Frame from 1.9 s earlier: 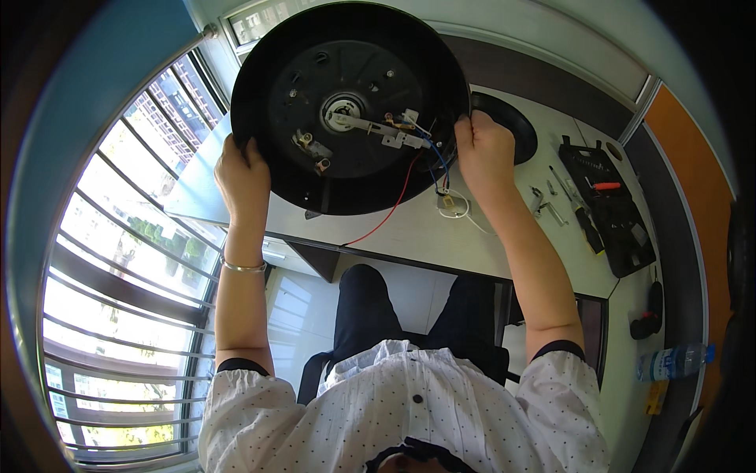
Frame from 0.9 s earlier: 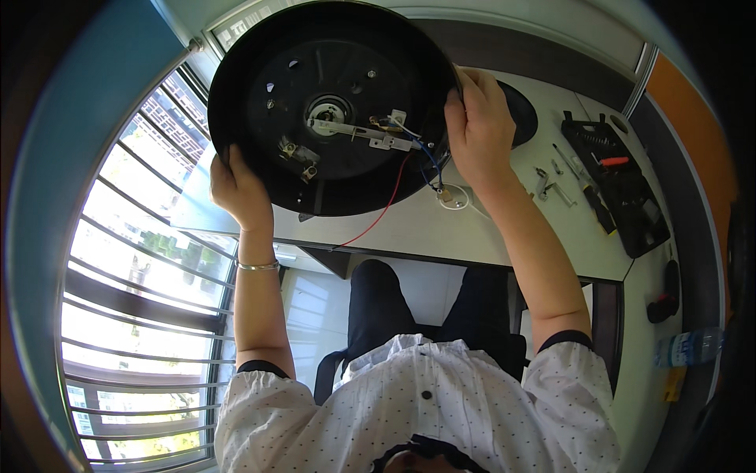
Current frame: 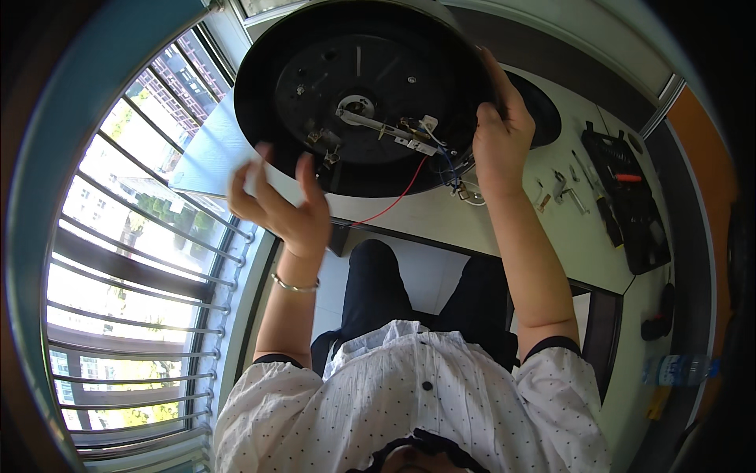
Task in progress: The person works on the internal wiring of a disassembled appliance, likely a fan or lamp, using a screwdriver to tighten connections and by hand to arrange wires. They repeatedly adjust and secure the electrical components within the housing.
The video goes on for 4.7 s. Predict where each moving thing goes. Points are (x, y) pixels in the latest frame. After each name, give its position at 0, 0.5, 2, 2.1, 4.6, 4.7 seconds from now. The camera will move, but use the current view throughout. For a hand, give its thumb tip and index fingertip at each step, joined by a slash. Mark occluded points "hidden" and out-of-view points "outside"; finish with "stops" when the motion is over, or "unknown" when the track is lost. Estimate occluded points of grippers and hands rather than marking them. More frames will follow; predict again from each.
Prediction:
black rice cooker body: (366, 98) (360, 100) (365, 108) (365, 109) (391, 85) (391, 85)
red wire: (396, 202) (412, 168) (413, 168) (413, 168) hidden hidden
left hand: (307, 157)/(276, 144) (412, 155)/(403, 145) (408, 173)/(399, 149) (408, 174)/(399, 150) (439, 171)/(443, 168) (438, 171)/(442, 169)
right hand: (481, 109)/(480, 56) (477, 116)/(478, 60) (483, 118)/(484, 70) (484, 117)/(485, 69) (439, 205)/(460, 169) (439, 205)/(460, 169)

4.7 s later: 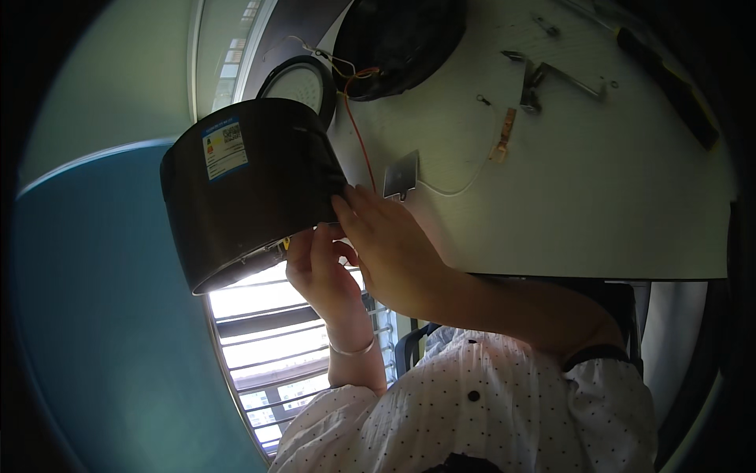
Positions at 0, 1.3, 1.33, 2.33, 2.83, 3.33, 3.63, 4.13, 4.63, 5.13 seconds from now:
black rice cooker body: (250, 189) (259, 229) stops
metal plate with white leads: (400, 174) (400, 174) (400, 174) (406, 317) (373, 296) (359, 290) (378, 293) (392, 290) (378, 278) (311, 282)
blue wire: hidden hidden hidden (334, 228) (334, 228) (334, 228) (332, 213) (342, 200) (305, 222) (375, 191)
left hand: (320, 229)/(327, 220) (356, 246)/(338, 225) (355, 248)/(340, 230) (382, 252)/(391, 230) (362, 296)/(393, 278) (369, 299)/(367, 293) (389, 303)/(389, 298) (401, 298)/(403, 294) (391, 290)/(387, 276) (316, 286)/(307, 273)
right hand: (354, 249)/(344, 201) (411, 168)/(381, 136) (417, 161)/(389, 129) (414, 304)/(411, 273) (386, 298)/(382, 267) (378, 215)/(386, 205) (363, 200)/(377, 191) (371, 193)/(382, 188) (339, 221)/(348, 213) (420, 207)/(438, 205)

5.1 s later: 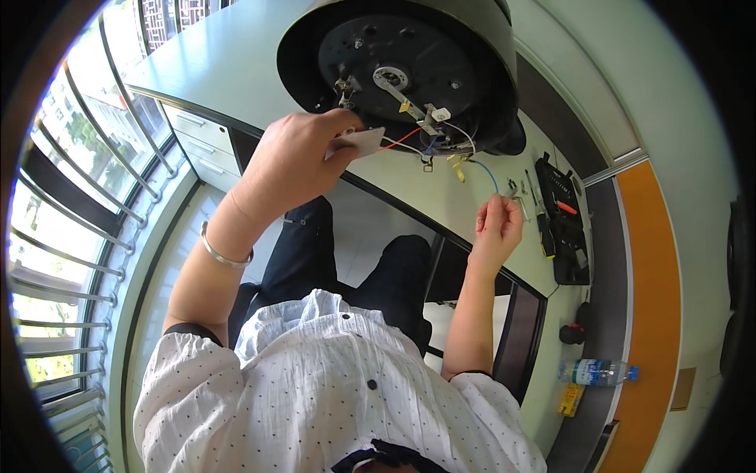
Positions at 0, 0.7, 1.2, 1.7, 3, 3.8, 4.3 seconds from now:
metal plate with white leads: (358, 143) (385, 91) (389, 78) (367, 141) (320, 185) (312, 174) (299, 157)
blue wire: (487, 171) (461, 181) (453, 175) (467, 182) (468, 175) (432, 166) (431, 166)
left hand: (348, 150)/(355, 131) (384, 85)/(382, 75) (394, 73)/(389, 53) (362, 133)/(365, 117) (312, 183)/(313, 167) (298, 171)/(303, 145) (285, 152)/(295, 126)
right hand: (494, 197)/(493, 202) (481, 204)/(484, 200) (474, 205)/(479, 195) (425, 171)/(429, 161) (427, 195)/(432, 188) (451, 173)/(455, 160) (445, 170)/(451, 144)

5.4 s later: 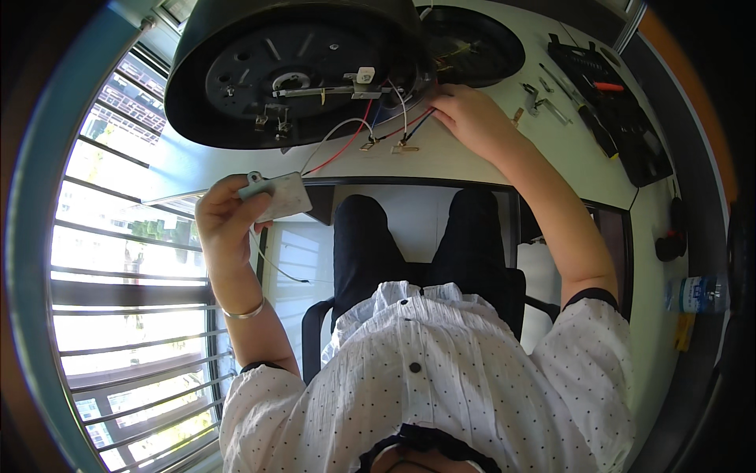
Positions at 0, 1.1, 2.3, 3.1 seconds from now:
metal plate with white leads: (278, 197) (304, 186) (292, 175) (321, 121)
left hand: (260, 202)/(253, 180) (284, 179)/(292, 164) (275, 183)/(287, 172) (315, 144)/(303, 121)
right hand: (435, 113)/(430, 104) (405, 165)/(386, 137) (412, 181)/(411, 166) (451, 147)/(435, 140)

